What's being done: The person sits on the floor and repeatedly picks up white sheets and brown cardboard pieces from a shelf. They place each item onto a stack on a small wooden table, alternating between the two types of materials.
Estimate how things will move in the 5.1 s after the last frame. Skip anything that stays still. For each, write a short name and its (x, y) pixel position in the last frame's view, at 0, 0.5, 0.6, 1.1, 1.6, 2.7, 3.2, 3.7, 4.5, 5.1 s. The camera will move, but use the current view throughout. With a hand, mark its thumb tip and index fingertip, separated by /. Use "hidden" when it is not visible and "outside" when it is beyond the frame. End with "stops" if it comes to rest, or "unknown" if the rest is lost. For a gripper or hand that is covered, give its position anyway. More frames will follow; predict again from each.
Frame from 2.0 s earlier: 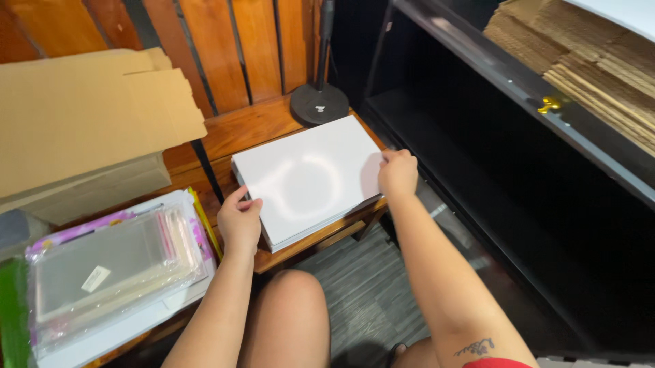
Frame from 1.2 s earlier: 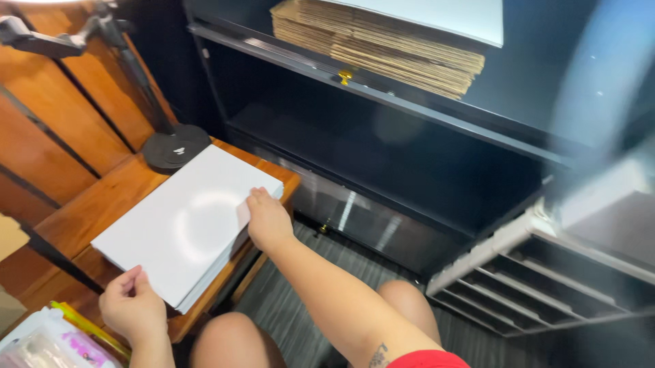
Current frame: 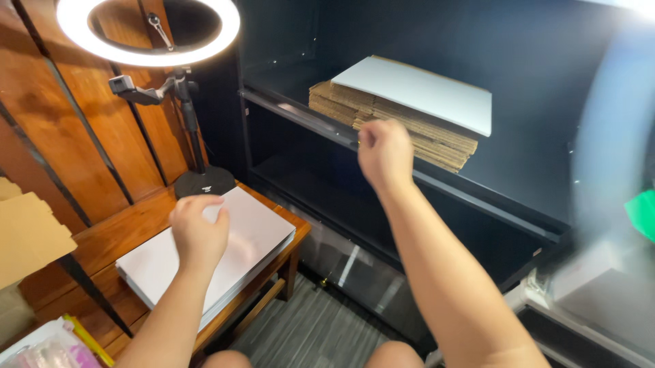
glossy white sheet: (414, 92) (414, 92) (423, 86) (422, 86) (420, 88) (419, 85) (421, 87) (423, 91) (420, 94) (405, 109)
left hand: (222, 212)/(221, 203) (338, 110)/(331, 91) (346, 100)/(330, 82) (360, 92)/(330, 76) (337, 103)/(329, 81) (339, 105)/(333, 75) (344, 84)/(333, 74) (333, 75)/(334, 81) (332, 80)/(325, 80) (326, 96)/(325, 89)
right hand: (362, 133)/(363, 133) (473, 125)/(488, 121) (475, 125)/(493, 123) (471, 129)/(496, 123) (475, 133)/(496, 124) (500, 110)/(509, 113) (497, 118)/(502, 114) (506, 112)/(508, 116) (497, 113)/(508, 107) (487, 131)/(495, 122)

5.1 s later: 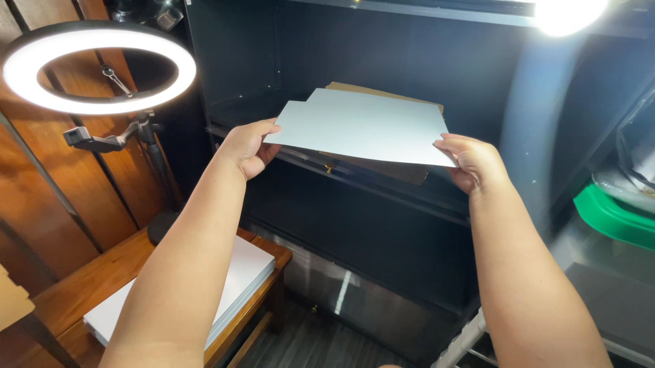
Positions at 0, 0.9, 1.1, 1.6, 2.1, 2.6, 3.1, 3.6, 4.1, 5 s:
glossy white sheet: (358, 133) (182, 189) (142, 240) (141, 293) (141, 305) (141, 303) (143, 305) (139, 304) (154, 301) (154, 301)
left hand: (279, 128)/(280, 120) (80, 213)/(70, 182) (60, 272)/(50, 237) (107, 355)/(79, 340) outside/(99, 355) (134, 366)/(109, 358) outside/(108, 365) outside/(97, 364) (154, 354)/(142, 347) (159, 354)/(142, 349)
right hand: (438, 146)/(446, 136) (305, 158)/(308, 139) (277, 180)/(273, 162) (256, 228)/(247, 215) (251, 246)/(240, 234) (250, 250)/(240, 239) (249, 253)/(247, 247) (250, 255)/(247, 251) (237, 278)/(241, 275) (242, 284)/(247, 284)

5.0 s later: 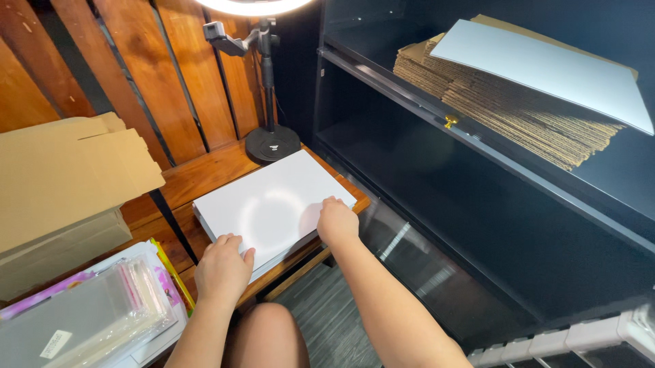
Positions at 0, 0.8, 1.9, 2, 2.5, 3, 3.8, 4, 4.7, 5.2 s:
glossy white sheet: (545, 72) (545, 72) (545, 72) (545, 72) (545, 72) (545, 72) (546, 63) (547, 62) (548, 57) (558, 51)
left hand: (252, 251)/(239, 241) (252, 250)/(239, 242) (252, 251)/(239, 241) (252, 249)/(238, 242) (300, 211)/(289, 203) (425, 80)/(410, 72) (456, 61)/(433, 49) (458, 62)/(433, 48) (444, 58)/(432, 48) (448, 42)/(436, 51)
right hand: (327, 213)/(330, 215) (325, 214)/(329, 215) (326, 218)/(328, 197) (327, 217)/(327, 197) (361, 188)/(358, 185) (634, 98)/outside (633, 123)/(654, 118) (633, 124)/outside (639, 127)/(651, 118) (650, 104)/outside

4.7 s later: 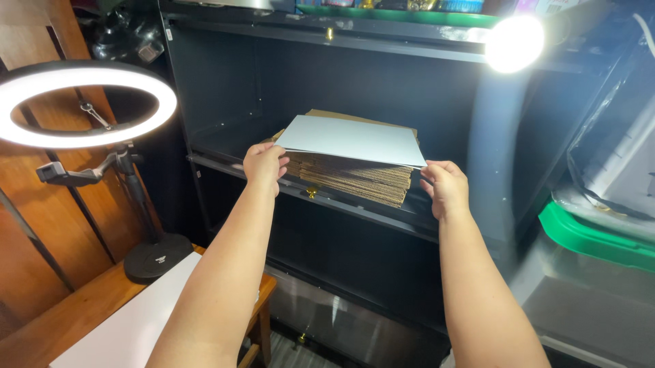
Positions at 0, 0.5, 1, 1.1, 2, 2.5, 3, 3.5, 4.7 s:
glossy white sheet: (351, 139) (353, 135) (355, 137) (356, 138) (338, 155) (335, 161) (285, 166) (159, 227) (141, 332)
left hand: (284, 152)/(274, 145) (281, 141)/(276, 147) (288, 140)/(284, 139) (290, 137)/(285, 140) (253, 151)/(259, 146) (247, 155)/(250, 147) (177, 178)/(186, 153) (9, 283)/(11, 239) outside
right hand: (422, 170)/(427, 163) (419, 156)/(429, 154) (423, 152)/(426, 151) (424, 153)/(428, 150) (415, 168)/(420, 162) (413, 167)/(417, 158) (377, 167)/(381, 156) (271, 196)/(274, 183) (227, 283)/(217, 266)

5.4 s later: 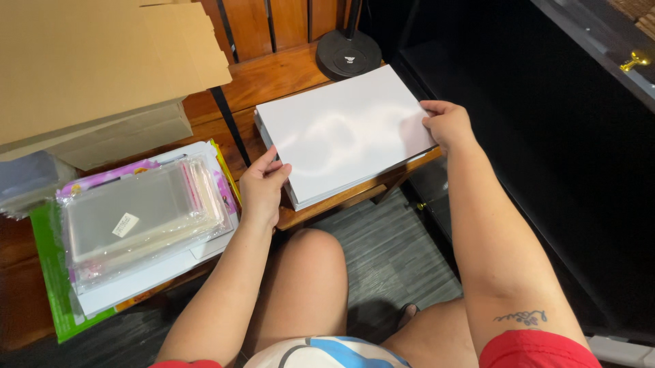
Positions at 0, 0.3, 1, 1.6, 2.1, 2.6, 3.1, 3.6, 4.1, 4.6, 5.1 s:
glossy white sheet: (344, 133) (341, 134) (338, 135) (357, 137) stops
left hand: (288, 166)/(272, 148) (289, 168)/(272, 151) (290, 169)/(274, 152) (294, 168)/(285, 150) (293, 168)/(287, 151) (294, 171)/(289, 153) (401, 129)/(397, 103) (615, 33)/(615, 5) outside outside outside
right hand: (425, 120)/(422, 104) (421, 124)/(419, 110) (396, 136)/(397, 132) (387, 148)/(384, 139) (387, 147)/(384, 140) (386, 147)/(384, 140) (571, 93)/(572, 89) outside outside outside outside

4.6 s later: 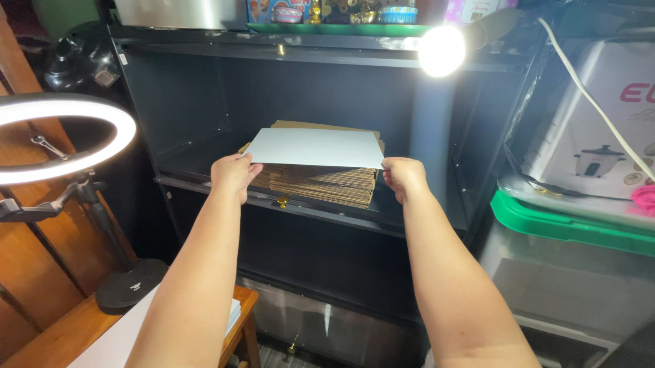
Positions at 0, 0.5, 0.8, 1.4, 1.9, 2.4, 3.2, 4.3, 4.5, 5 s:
glossy white sheet: (316, 147) (316, 149) (319, 158) (318, 161) (271, 177) (156, 285) (132, 356) (138, 364) stops
left hand: (249, 153)/(238, 158) (255, 154)/(243, 150) (241, 152)/(242, 155) (242, 153)/(244, 150) (172, 186)/(173, 176) (18, 363)/(2, 342) outside outside outside outside
right hand: (384, 165)/(385, 162) (383, 164)/(384, 161) (391, 162)/(393, 162) (394, 164)/(395, 157) (361, 170)/(361, 158) (262, 226)/(257, 212) (214, 288)/(199, 279) (216, 299)/(205, 292) (218, 297)/(206, 292) (218, 301)/(214, 299)

